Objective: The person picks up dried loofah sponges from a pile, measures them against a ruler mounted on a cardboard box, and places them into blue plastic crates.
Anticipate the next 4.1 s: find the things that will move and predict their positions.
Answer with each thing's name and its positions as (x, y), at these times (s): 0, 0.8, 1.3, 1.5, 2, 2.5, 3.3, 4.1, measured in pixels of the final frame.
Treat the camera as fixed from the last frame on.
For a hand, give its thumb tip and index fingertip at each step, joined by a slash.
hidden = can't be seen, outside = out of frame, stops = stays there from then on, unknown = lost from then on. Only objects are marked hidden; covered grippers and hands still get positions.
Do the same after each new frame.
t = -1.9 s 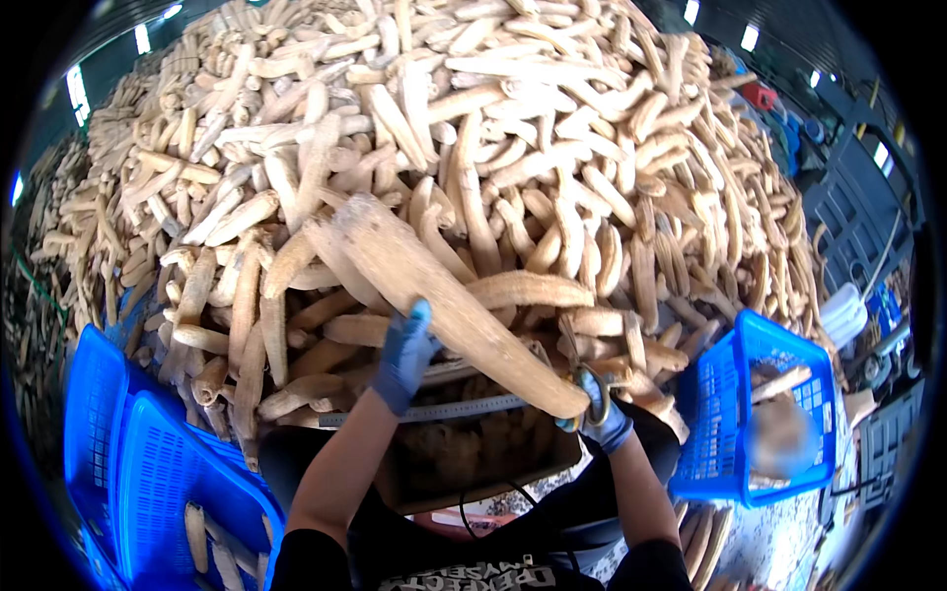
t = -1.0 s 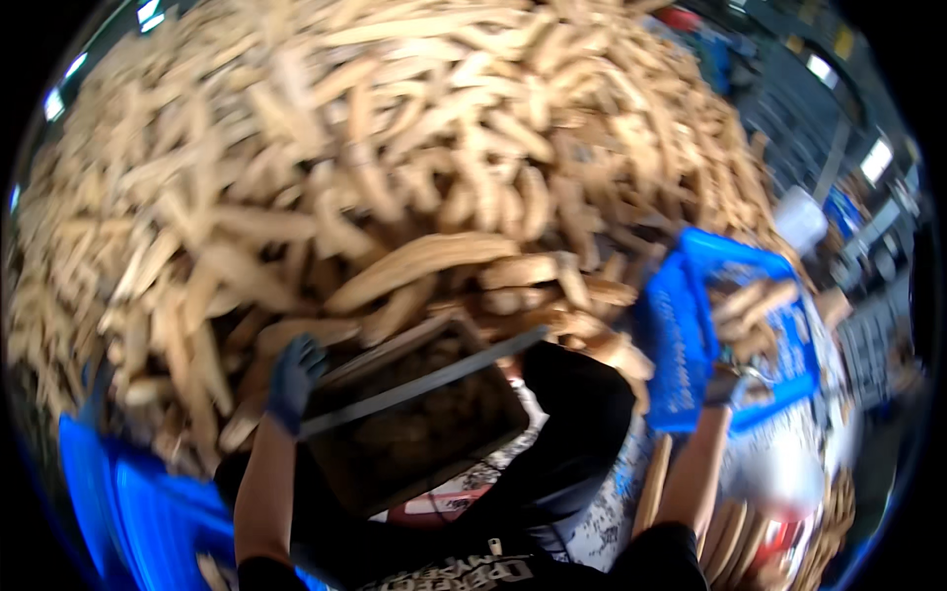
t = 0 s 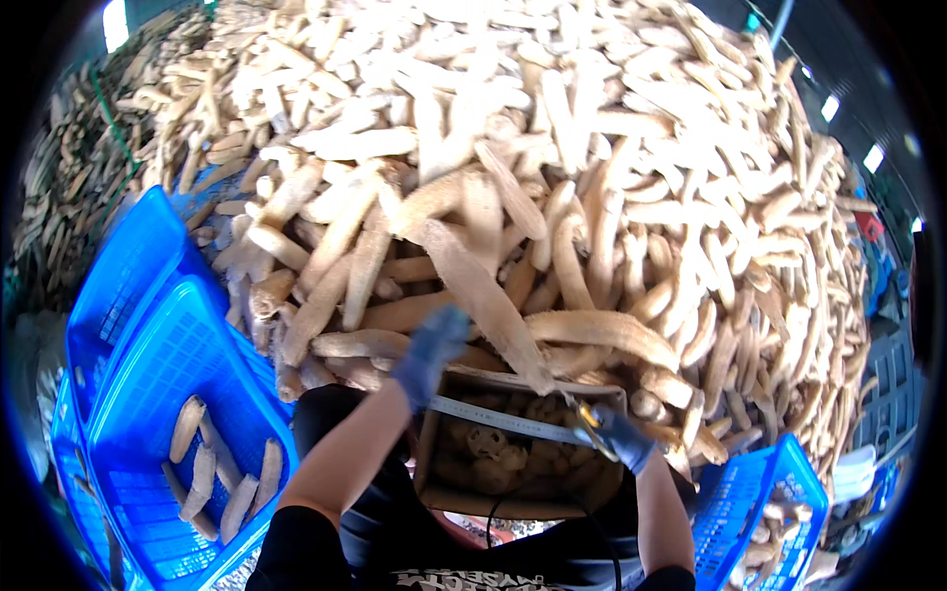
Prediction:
yellow-handled scissors: (583, 414) (578, 438) (541, 321) (511, 285) (581, 331) (628, 366) (598, 393) (549, 250)
flat pale loofah: (482, 219) (482, 219) (482, 219) (482, 219) (490, 287) (504, 294) hidden hidden
left hand: (455, 314)/(463, 311) (49, 419)/(54, 399) (374, 277)/(388, 272) (415, 300)/(428, 296) (379, 268)/(421, 280) (472, 352)/(495, 327) (79, 395)/(86, 383) (428, 296)/(437, 291)
right hand: (579, 430)/(581, 421) (563, 407)/(558, 421) (529, 340)/(560, 316) (505, 303)/(538, 282) (583, 339)/(610, 323) (624, 373)/(650, 363) (588, 390)/(608, 369) (539, 259)/(548, 257)

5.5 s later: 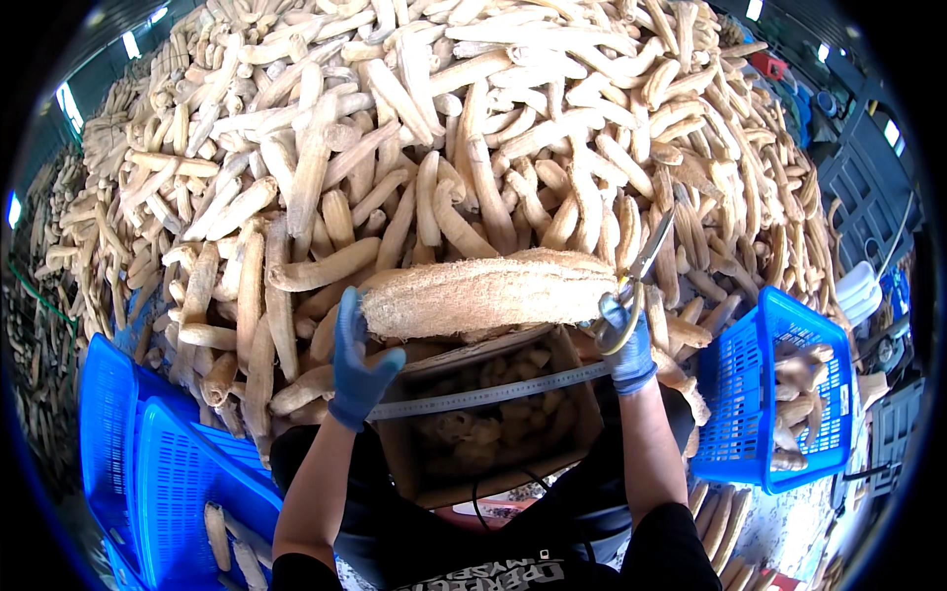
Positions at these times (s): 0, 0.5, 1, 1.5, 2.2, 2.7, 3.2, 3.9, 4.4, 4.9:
yellow-handled scissors: (632, 284) (597, 294) (555, 302) (558, 326) (551, 331) (532, 344) (400, 327) (397, 381) (540, 358) (742, 539)
thick rough loofah: (488, 294) (383, 217) (169, 333) (136, 417) (149, 428) (196, 406) (283, 428) (254, 394) (404, 342) (808, 486)
left hand: (396, 343)/(356, 291) (332, 320)/(325, 292) (207, 439)/(173, 441) (179, 521)/(175, 491) (184, 534)/(173, 504) (217, 508)/(194, 489) (247, 489)/(212, 474) (282, 436)/(268, 402) (268, 331)/(297, 295) (452, 320)/(453, 315)
right hand: (607, 299)/(601, 283) (590, 300)/(585, 292) (546, 304)/(539, 307) (545, 310)/(541, 322) (550, 314)/(536, 327) (528, 334)/(523, 339) (402, 346)/(392, 342) (376, 422)/(381, 385) (525, 385)/(515, 369) (738, 532)/(742, 519)

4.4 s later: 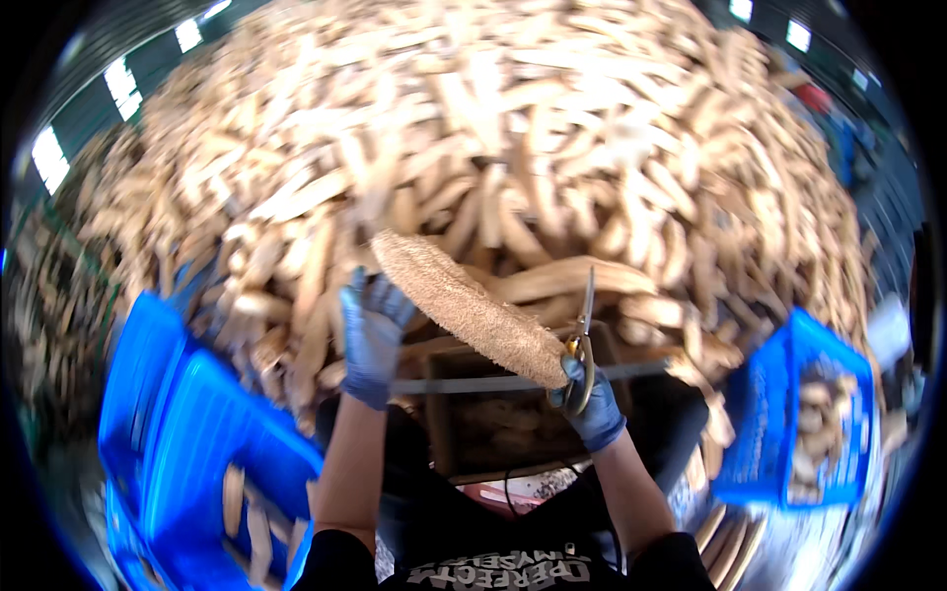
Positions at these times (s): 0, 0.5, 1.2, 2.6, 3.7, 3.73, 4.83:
yellow-handled scissors: (582, 340) (755, 545) outside (668, 327) (576, 273) (578, 276) (642, 274)
thick rough loofah: (468, 309) (801, 461) (761, 565) hidden hidden hidden hidden
long curved loofah: (571, 276) (571, 276) (571, 276) (571, 276) (469, 280) (476, 273) (514, 213)
left hand: (343, 290)/(371, 267) (502, 313)/(503, 311) (480, 299)/(475, 291) (414, 312)/(417, 310) (423, 318)/(410, 292) (434, 319)/(413, 286) (429, 302)/(442, 292)
right hand: (567, 362)/(559, 350) (752, 535)/(757, 524) outside (666, 348)/(687, 337) (580, 292)/(599, 264) (579, 296)/(599, 266) (642, 281)/(620, 284)

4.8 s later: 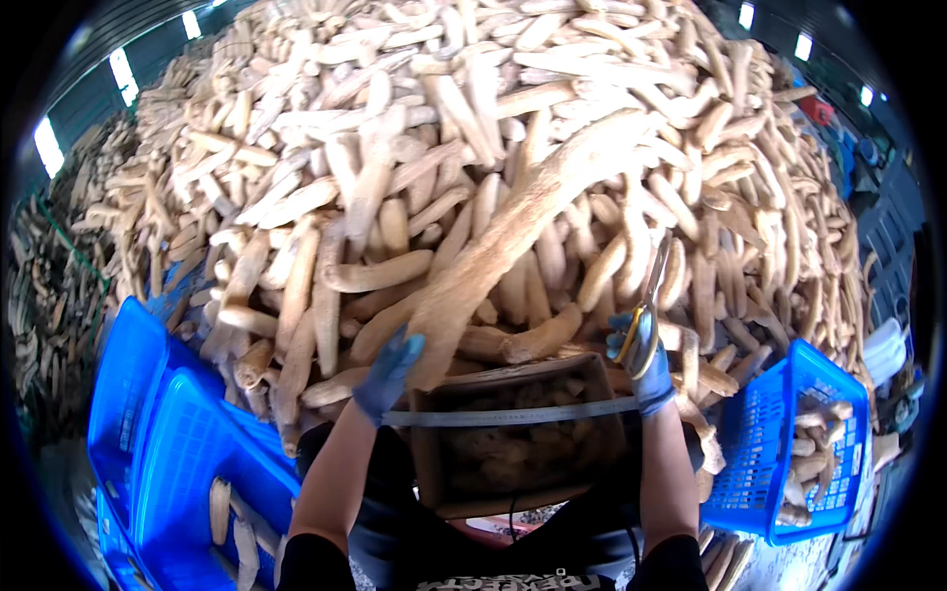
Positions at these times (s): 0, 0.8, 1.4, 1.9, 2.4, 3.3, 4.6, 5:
yellow-handled scissors: (647, 310) (718, 330) (673, 369) (670, 379) (675, 375) (645, 393) outside outside
long curved loofah: (512, 233) (554, 328) (498, 370) (489, 378) (504, 378) (584, 257) outside outside
left hand: (416, 337)/(431, 323) (436, 379)/(420, 316) (463, 376)/(476, 351) (450, 386)/(459, 360) (448, 395)/(454, 360) (590, 319)/(608, 302) (670, 395)/(669, 378) (645, 394)/(648, 377)
right hand: (646, 320)/(622, 319) (702, 329)/(701, 328) (667, 360)/(657, 361) (680, 361)/(666, 364) (674, 357)/(661, 366) (613, 418)/(618, 378) outside outside

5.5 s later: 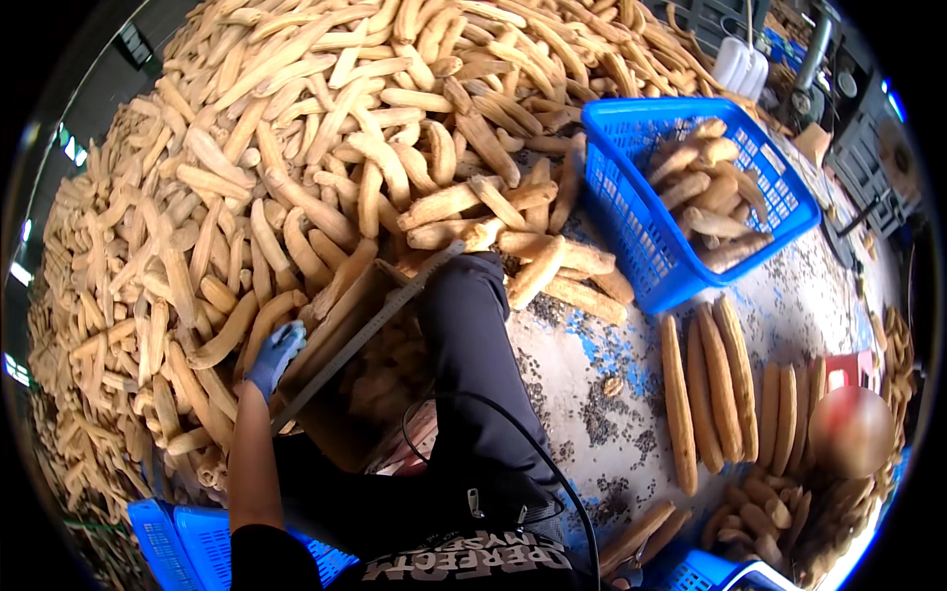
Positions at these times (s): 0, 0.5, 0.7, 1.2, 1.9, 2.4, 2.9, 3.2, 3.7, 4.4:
yellow-handled scissors: (636, 561) (560, 246) (544, 230) (462, 158) (365, 243) (369, 251) (374, 258) (350, 248) (301, 261) (331, 351)
dark-tipped loofah: (559, 253) (559, 253) (559, 253) (397, 116) (222, 294) outside hidden hidden hidden hidden
slender pale loofah: (269, 239) (269, 239) (269, 239) (269, 239) (269, 239) (269, 239) (269, 239) (269, 239) (269, 239) (256, 302)
left hand: (296, 334)/(301, 326) (292, 362)/(298, 356) (295, 358)/(301, 352) (288, 305)/(300, 292) (234, 369)/(213, 364) outside (179, 500)/(181, 487) (188, 371)/(196, 359) (204, 360)/(214, 353) (208, 339)/(216, 323)
right hand: (630, 553)/(636, 559) (554, 268)/(576, 247) (544, 233)/(560, 227) (463, 174)/(463, 171) (370, 251)/(366, 253) (304, 283)/(312, 296) (368, 266)/(379, 265) (356, 265)/(359, 237) (298, 272)/(314, 248) (334, 353)/(337, 363)

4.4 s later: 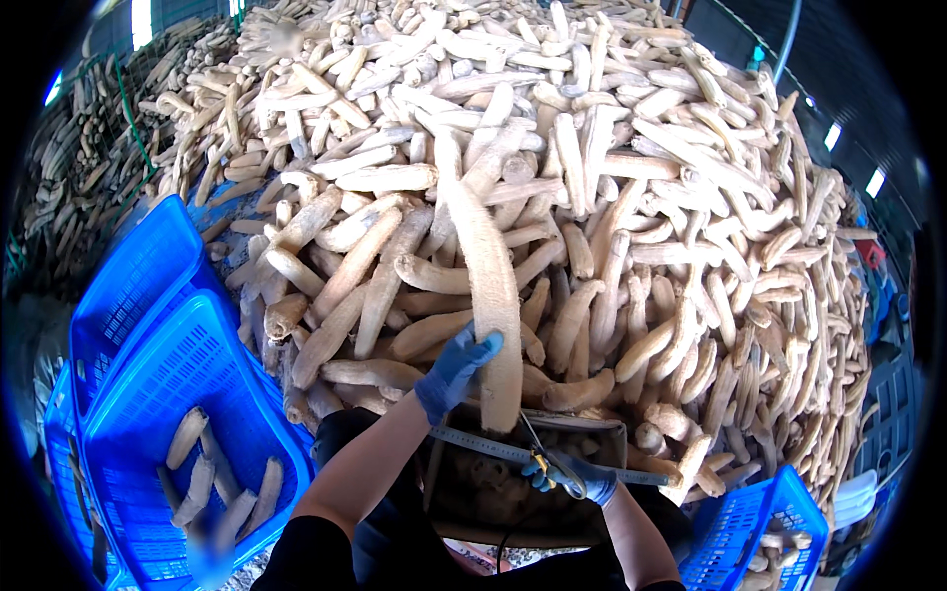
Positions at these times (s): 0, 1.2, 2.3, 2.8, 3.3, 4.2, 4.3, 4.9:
yellow-handled scissors: (543, 458) (617, 456) (612, 451) (582, 448) (578, 484) (596, 531) (605, 534) outside
slender pale loofah: (491, 288) (497, 412) (467, 414) (498, 376) (513, 407) (520, 407) (538, 415) (658, 533)
left hand: (495, 336)/(506, 323) (475, 418)/(495, 395) (464, 428)/(483, 398) (485, 422)/(486, 378) (495, 446)/(514, 403) (565, 463)/(582, 448) (586, 469)/(610, 452) (701, 508)/(695, 511)
right hand: (548, 467)/(531, 466) (620, 441)/(611, 445) (608, 443)/(599, 448) (558, 463)/(594, 443) (563, 485)/(573, 482) (593, 540)/(566, 527) (604, 544)/(583, 522) outside

